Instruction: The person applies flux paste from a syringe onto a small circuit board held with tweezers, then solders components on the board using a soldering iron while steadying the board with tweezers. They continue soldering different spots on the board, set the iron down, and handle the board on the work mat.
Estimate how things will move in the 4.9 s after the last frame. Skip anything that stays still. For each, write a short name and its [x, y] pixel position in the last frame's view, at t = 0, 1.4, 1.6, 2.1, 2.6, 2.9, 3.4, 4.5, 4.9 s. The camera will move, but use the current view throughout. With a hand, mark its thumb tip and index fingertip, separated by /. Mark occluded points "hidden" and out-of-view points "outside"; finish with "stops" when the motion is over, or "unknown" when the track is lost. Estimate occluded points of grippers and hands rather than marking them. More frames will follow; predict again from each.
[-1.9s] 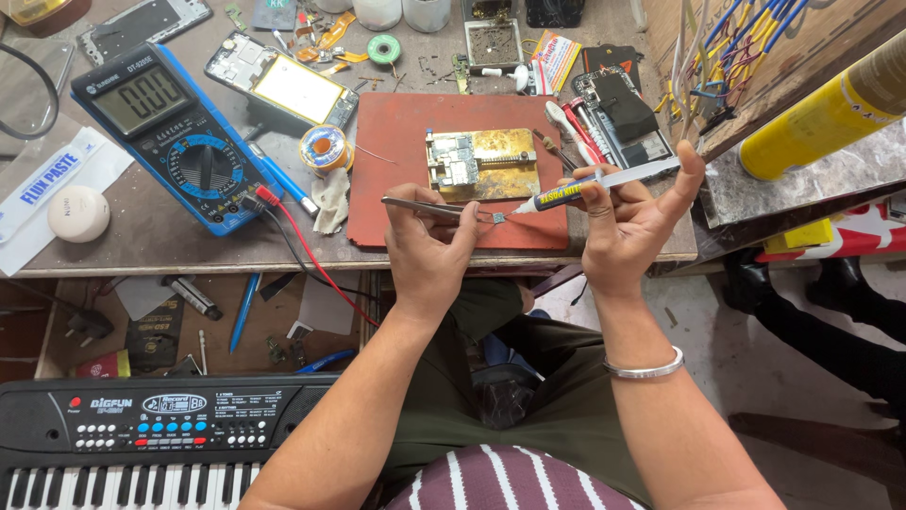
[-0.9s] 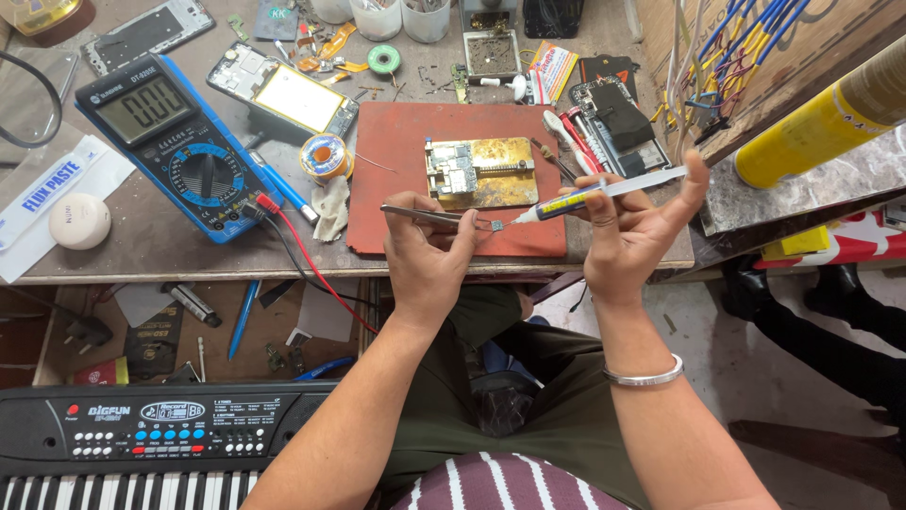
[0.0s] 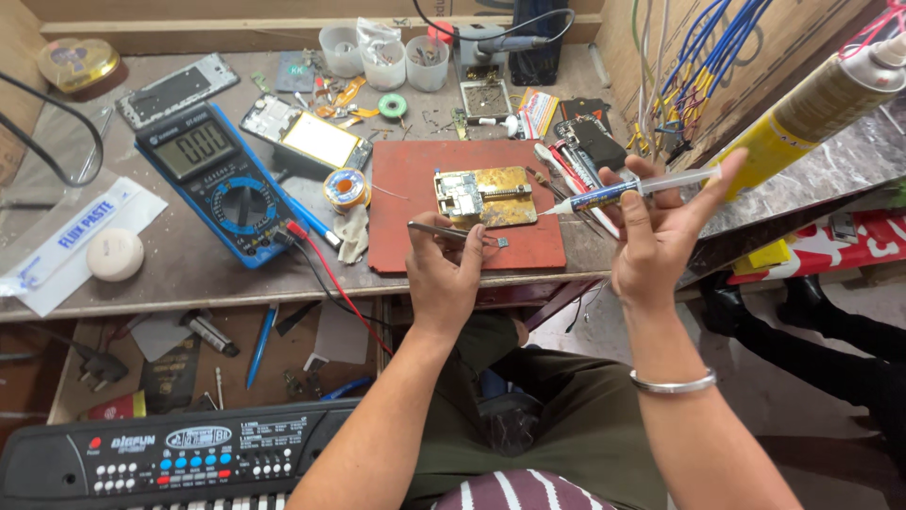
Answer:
flux paste syringe: [623, 191] [408, 152] [388, 148] [395, 131] stops
metal tweezers: [452, 235] [468, 219] [467, 220] [465, 219] [464, 221] [464, 222] [461, 219] stops
blue-handled soldering iron: [510, 44] [510, 44] [510, 44] [510, 44] [528, 33] [558, 64] [518, 98] [582, 87] [541, 114]
left hand: [480, 229]/[446, 223] [495, 217]/[467, 209] [494, 217]/[463, 210] [492, 217]/[466, 211] [490, 219]/[464, 213] [489, 219]/[465, 213] stops
right hand: [627, 194]/[728, 156] [419, 155]/[388, 150] [427, 149]/[385, 136] [513, 84]/[526, 74] [515, 13]/[511, 20] [561, 59]/[550, 53] [508, 97]/[507, 81] [609, 80]/[581, 83] [544, 121]/[536, 111]

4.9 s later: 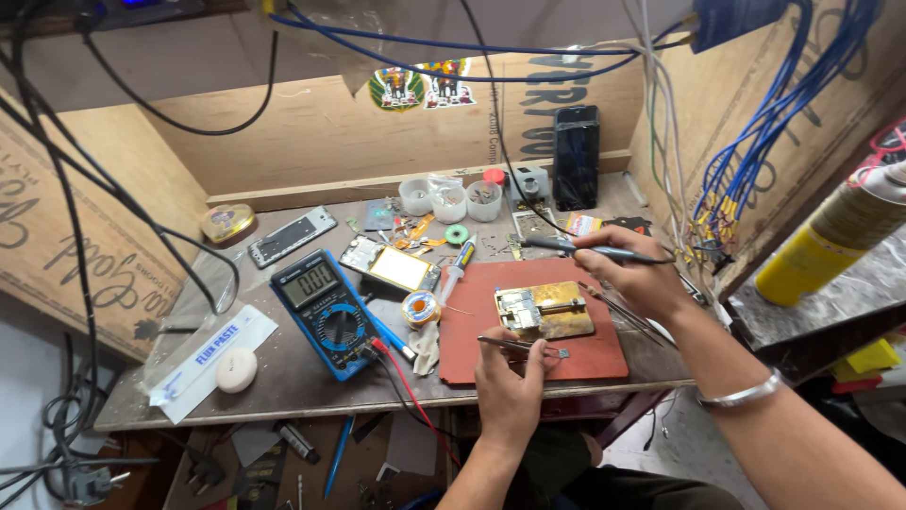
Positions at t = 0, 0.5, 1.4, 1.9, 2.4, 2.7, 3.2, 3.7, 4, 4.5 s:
metal tweezers: [515, 347] [516, 345] [512, 345] [511, 346] [511, 347] [509, 348] [506, 354] [505, 358] [505, 356] [493, 354]
blue-handled soldering iron: [583, 249] [557, 213] [557, 214] [557, 217] [615, 311] [654, 353] [656, 337] stops
left hand: [541, 342]/[518, 338] [540, 341]/[517, 338] [536, 342]/[515, 339] [537, 342]/[515, 339] [535, 343]/[514, 339] [534, 346]/[510, 342] [534, 351]/[505, 344] [533, 355]/[505, 347] [533, 354]/[506, 347] [520, 349]/[493, 346]
right hand: [586, 257]/[578, 248] [544, 216]/[544, 201] [537, 207]/[554, 208] [540, 207]/[555, 207] [593, 310]/[581, 288] [621, 352]/[630, 340] [637, 337]/[619, 333] stops

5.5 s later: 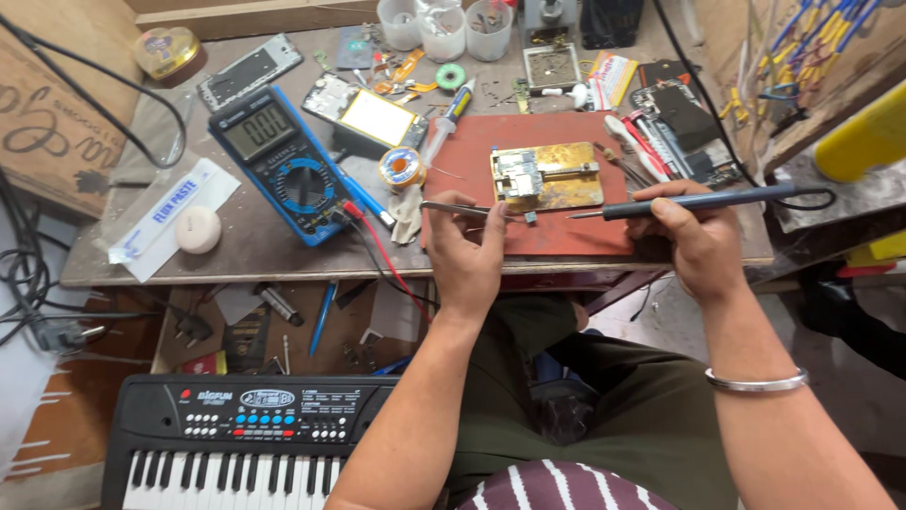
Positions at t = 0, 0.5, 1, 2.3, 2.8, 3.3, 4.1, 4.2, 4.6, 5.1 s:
metal tweezers: [471, 211] [470, 208] [471, 206] [496, 183] [495, 177] [502, 185] stops
blue-handled soldering iron: [679, 203] [679, 204] [680, 202] [675, 170] [671, 168] [678, 172] [680, 171] [681, 173] [680, 175] [683, 186]
tiny square circuit chip: [531, 217] [532, 213] [532, 208] [561, 192] [561, 187] [561, 191] [560, 198] stops
left hand: [501, 207]/[470, 201] [499, 203]/[468, 199] [500, 201]/[468, 199] [527, 182]/[493, 177] [526, 173]/[493, 168] [533, 182]/[500, 176] [536, 185]/[504, 179] stops
right hand: [660, 203]/[642, 198] [657, 204]/[640, 198] [657, 204]/[638, 200] [654, 164]/[637, 150] [652, 164]/[636, 149] [658, 168]/[642, 153] [660, 168]/[646, 152] [660, 168]/[646, 152] [651, 174]/[647, 155] [627, 186]/[646, 173]

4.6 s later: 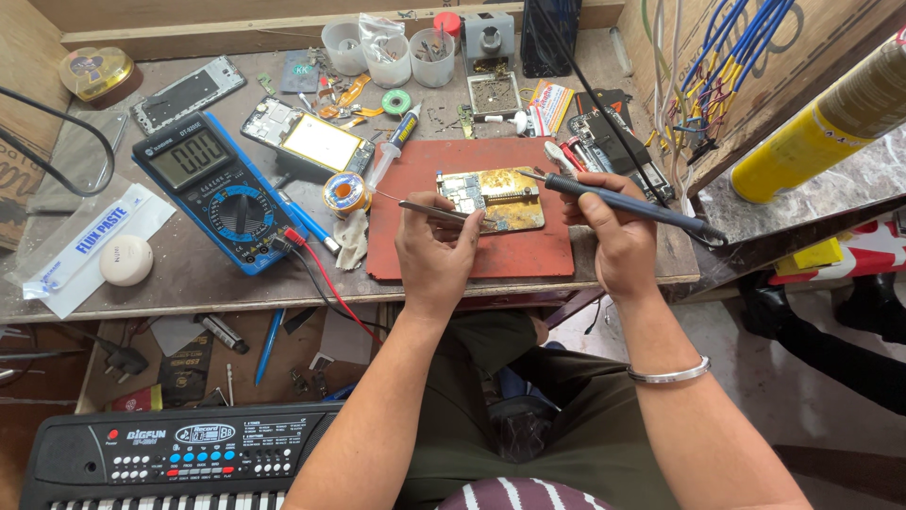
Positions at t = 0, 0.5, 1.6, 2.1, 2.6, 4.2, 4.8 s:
metal tweezers: [447, 214] [445, 216] [447, 230] [434, 227] [438, 230] [448, 238] [435, 241]
left hand: [480, 213]/[447, 206] [477, 214]/[445, 208] [477, 227]/[448, 218] [463, 221]/[433, 218] [469, 223]/[439, 221] [480, 228]/[456, 227] [465, 233]/[429, 219]
right hand: [587, 198]/[583, 180] [567, 209]/[583, 196] stops

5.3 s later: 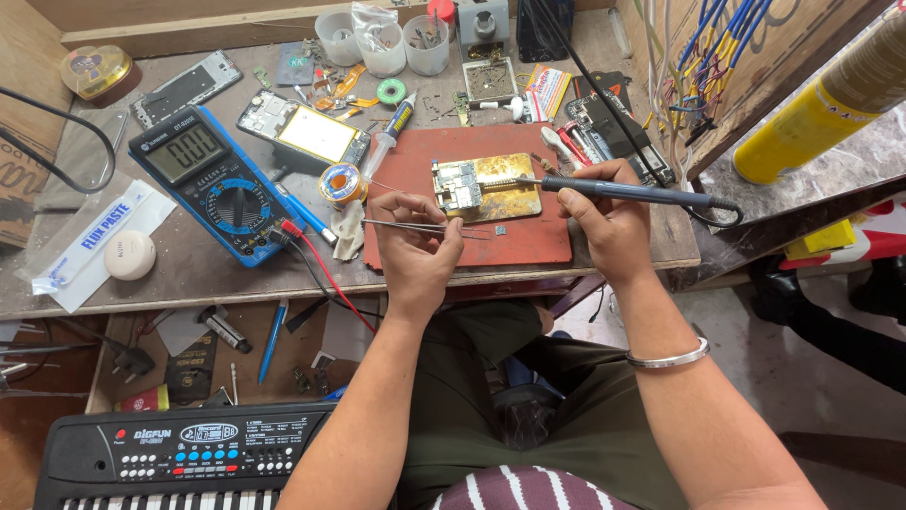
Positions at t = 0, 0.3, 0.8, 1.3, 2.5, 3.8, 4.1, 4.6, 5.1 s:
metal tweezers: [425, 228] [429, 217] [429, 225] [429, 230] [418, 226] [440, 218] stops
left hand: [459, 223]/[416, 203] [461, 220]/[421, 203] [461, 229]/[425, 217] [453, 240]/[419, 221] [451, 227]/[414, 215] [470, 214]/[437, 206] stops

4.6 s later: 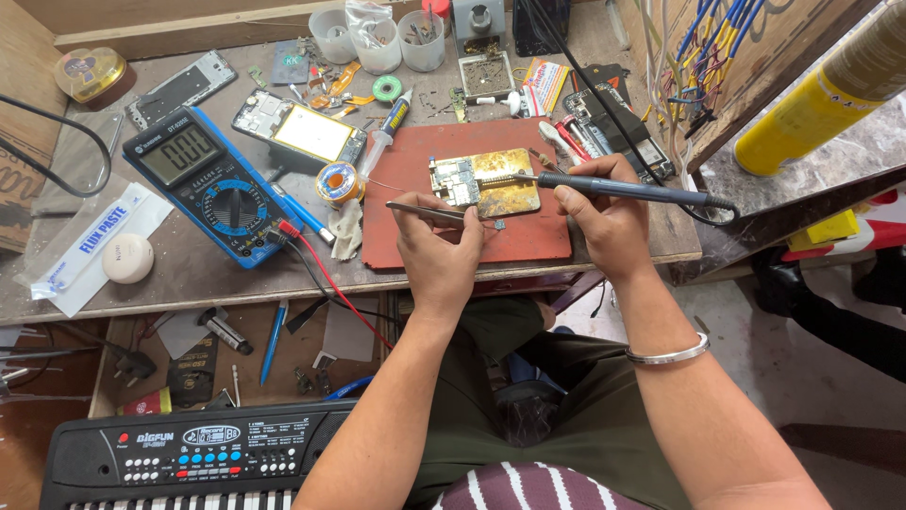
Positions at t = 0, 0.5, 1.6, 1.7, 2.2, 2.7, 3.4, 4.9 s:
metal tweezers: [439, 214] [440, 217] [442, 217] [441, 216] [452, 213] [465, 207] stops
blue-handled soldering iron: [610, 188] [612, 189] [607, 199] [608, 198] [608, 146] [516, 55] [500, 56] [512, 39]
left hand: [474, 209]/[436, 204] [474, 214]/[436, 206] [477, 216]/[439, 207] [477, 215]/[439, 206] [483, 210]/[448, 203] [496, 205]/[460, 196] stops
right hand: [561, 194]/[577, 176] [564, 194]/[581, 178] [572, 202]/[573, 198] [571, 201]/[572, 197] [567, 142]/[572, 124] [487, 51]/[493, 36] [480, 57]/[487, 40] [484, 36]/[498, 32]

